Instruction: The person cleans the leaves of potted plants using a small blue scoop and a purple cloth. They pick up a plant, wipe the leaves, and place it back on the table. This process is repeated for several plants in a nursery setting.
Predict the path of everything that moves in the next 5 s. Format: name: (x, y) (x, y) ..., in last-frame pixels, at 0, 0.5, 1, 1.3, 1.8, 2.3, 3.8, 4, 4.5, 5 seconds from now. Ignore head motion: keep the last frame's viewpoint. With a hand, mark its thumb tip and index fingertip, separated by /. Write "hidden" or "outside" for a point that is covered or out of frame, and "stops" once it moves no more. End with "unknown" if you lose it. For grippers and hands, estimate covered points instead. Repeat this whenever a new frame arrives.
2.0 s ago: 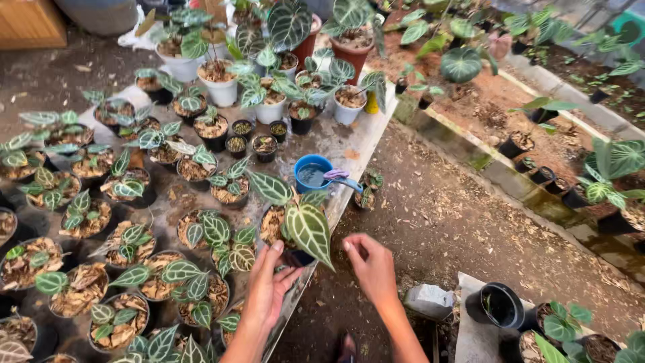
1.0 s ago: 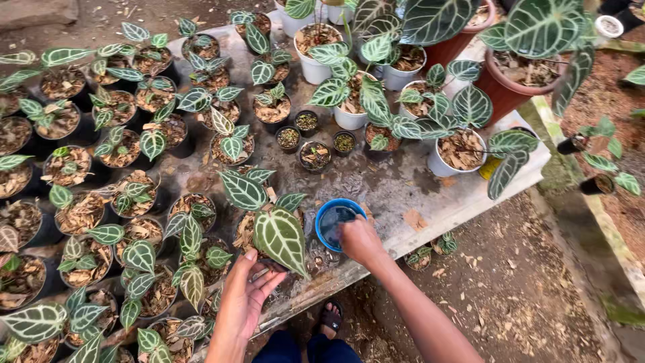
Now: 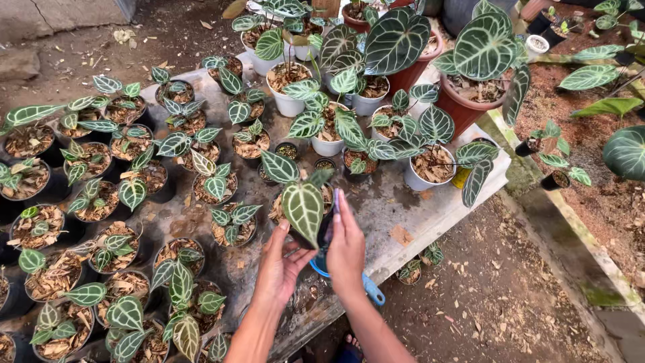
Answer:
black pot with veined-leaf plant: (304, 209) (317, 209) (314, 213) (315, 212) (307, 201) (303, 206) (315, 219) (317, 208) (311, 205) (306, 211)
purple cloth: (337, 202) (341, 213) (346, 225) (349, 223) (331, 230) (332, 225) (351, 221) (353, 218) (346, 223) (343, 212)
left hand: (282, 227)/(293, 224) (295, 225)/(300, 225) (288, 222)/(301, 220) (285, 224)/(297, 224) (280, 221)/(295, 219) (276, 222)/(289, 224) (272, 215)/(289, 217) (289, 223)/(283, 216) (289, 216)/(300, 217) (284, 223)/(294, 227)
right hand: (338, 219)/(342, 195) (345, 189)/(330, 179) (354, 219)/(347, 197) (354, 204)/(345, 186) (336, 235)/(339, 211) (338, 225)/(333, 206) (351, 198)/(334, 196) (355, 196)/(340, 194) (351, 217)/(342, 206) (340, 256)/(337, 256)

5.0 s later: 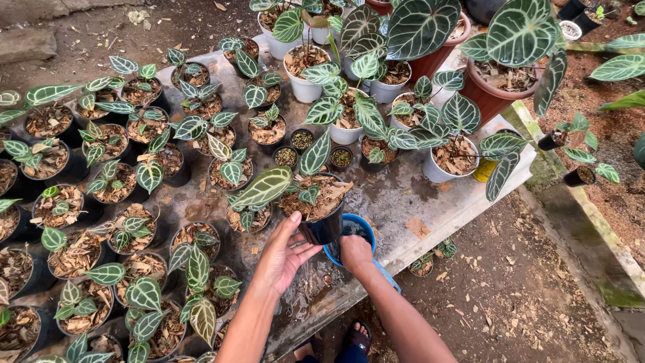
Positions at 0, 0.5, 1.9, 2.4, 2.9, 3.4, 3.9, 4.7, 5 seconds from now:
black pot with veined-leaf plant: (315, 204) (321, 201) (318, 196) (315, 197) (322, 200) (328, 206) (333, 220) (326, 202) (313, 202)
purple cloth: (354, 206) (352, 193) (347, 208) (344, 210) (351, 206) (359, 213) (368, 220) (362, 219) (355, 217)
left hand: (294, 216)/(303, 219) (306, 212)/(309, 212) (310, 212)/(312, 208) (302, 211)/(310, 214) (307, 214)/(311, 219) (307, 219)/(312, 222) (296, 222)/(308, 221) (309, 217)/(305, 212) (295, 217)/(302, 220)
right hand: (348, 248)/(345, 248) (355, 197)/(356, 182) (345, 222)/(350, 201) (348, 222)/(347, 204) (354, 214)/(353, 196) (357, 197)/(347, 185) (368, 191)/(349, 197) (366, 207)/(355, 203) (351, 237)/(345, 231)

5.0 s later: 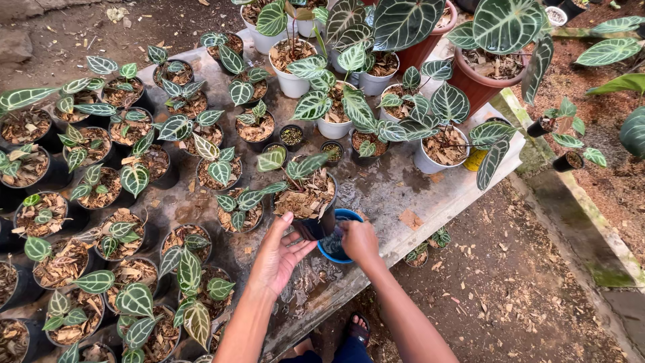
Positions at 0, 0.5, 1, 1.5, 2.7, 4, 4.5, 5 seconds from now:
black pot with veined-leaf plant: (306, 200) (301, 195) (314, 190) (314, 190) (314, 196) (321, 221) (333, 203) (320, 200)
purple cloth: (350, 213) (340, 210) (343, 201) (343, 203) (342, 211) (361, 229) (364, 225) (358, 222)
left hand: (288, 216)/(296, 218) (287, 212)/(293, 214) (308, 209)/(300, 200) (306, 209)/(292, 205) (299, 215)/(303, 215) (290, 228)/(291, 228) (312, 245)/(298, 210) (308, 219)/(315, 215)
right hand: (348, 232)/(342, 226) (346, 214)/(344, 205) (338, 217)/(348, 193) (339, 221)/(345, 198) (344, 224)/(348, 204) (366, 200)/(347, 203) (378, 198)/(358, 197) (362, 212)/(351, 208)

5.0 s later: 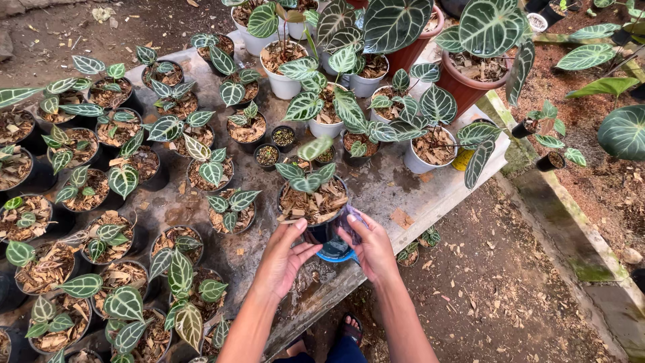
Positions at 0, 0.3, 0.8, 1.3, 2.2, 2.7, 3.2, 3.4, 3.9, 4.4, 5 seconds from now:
purple cloth: (352, 224) (351, 218) (351, 210) (336, 201) (337, 207) (334, 210) (345, 205) (335, 209) (343, 207) (344, 208) (349, 222)
left hand: (301, 222)/(308, 218) (287, 225)/(292, 222) (289, 221)/(294, 221) (300, 216)/(301, 213) (296, 215)/(300, 209) (297, 220)/(300, 215) (304, 223)/(305, 218) (301, 219)/(300, 209) (298, 223)/(304, 222) (298, 220)/(304, 221) (291, 226)/(298, 226)
right hand: (355, 214)/(345, 210) (342, 244)/(342, 243) (354, 208)/(348, 199) (337, 213)/(340, 193) (337, 222)/(339, 205) (339, 214)/(340, 194) (347, 187)/(337, 176) (340, 217)/(340, 198) (345, 186)/(331, 175) (346, 189)/(333, 178) (349, 199)/(331, 201)

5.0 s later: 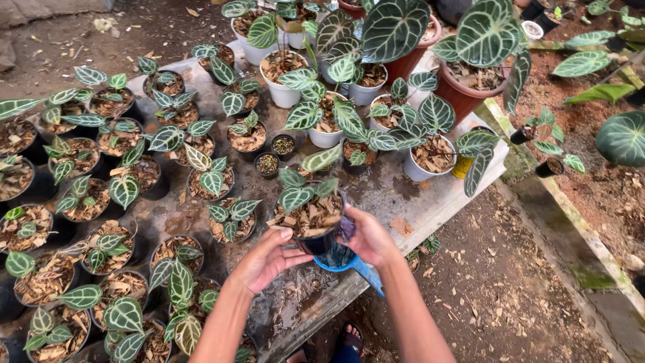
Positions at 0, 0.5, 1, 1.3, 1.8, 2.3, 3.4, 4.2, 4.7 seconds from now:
black pot with veined-leaf plant: (312, 215) (315, 222) (327, 206) (323, 210) (304, 209) (300, 205) (302, 198) (306, 204) (307, 203)
purple cloth: (346, 227) (353, 235) (357, 232) (353, 236) (346, 224) (340, 214) (333, 200) (339, 203) (339, 209)
left hand: (288, 232)/(294, 232) (281, 232)/(296, 224) (305, 231)/(284, 212) (308, 228)/(292, 222) (288, 226)/(293, 223) (286, 219)/(292, 219) (296, 218)/(283, 214) (299, 224)/(299, 214) (295, 224)/(297, 221)
right hand: (345, 204)/(328, 207) (356, 207)/(339, 208) (368, 209)/(356, 207) (365, 214)/(351, 212) (338, 252)/(333, 249) (349, 220)/(347, 211) (332, 214)/(338, 190) (344, 201)/(337, 191) (343, 217)/(340, 201)

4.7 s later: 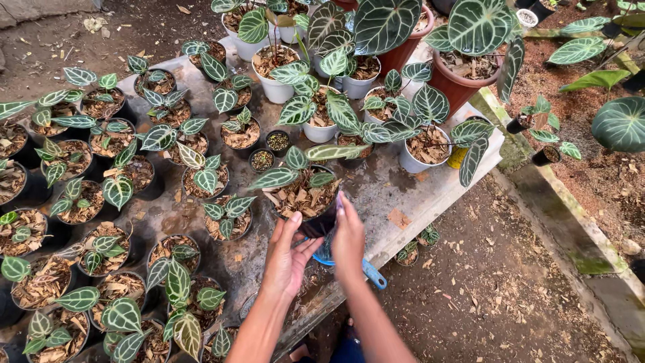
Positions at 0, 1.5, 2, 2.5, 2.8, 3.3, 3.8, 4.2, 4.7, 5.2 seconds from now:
black pot with veined-leaf plant: (305, 197) (316, 221) (322, 209) (317, 204) (306, 204) (296, 200) (302, 196) stops
purple cloth: (338, 202) hidden (356, 231) (353, 233) (340, 234) (336, 229) (328, 199) hidden hidden hidden
left hand: (294, 217)/(296, 215) (286, 226)/(291, 229) (282, 217)/(284, 207) (305, 222)/(289, 218) (283, 219)/(295, 218) (279, 216)/(285, 217) (299, 210)/(283, 208) (301, 213)/(282, 210) (298, 211)/(292, 201) (302, 210)/(285, 207)
right hand: (341, 210)/(338, 194) (366, 201)/(348, 204) (374, 202)/(358, 202) (365, 209)/(349, 205) (345, 237)/(340, 228) (337, 227)/(331, 221) (319, 222)/(327, 200) (337, 190)/(335, 178) (340, 196)/(339, 189) (344, 187)/(343, 181)

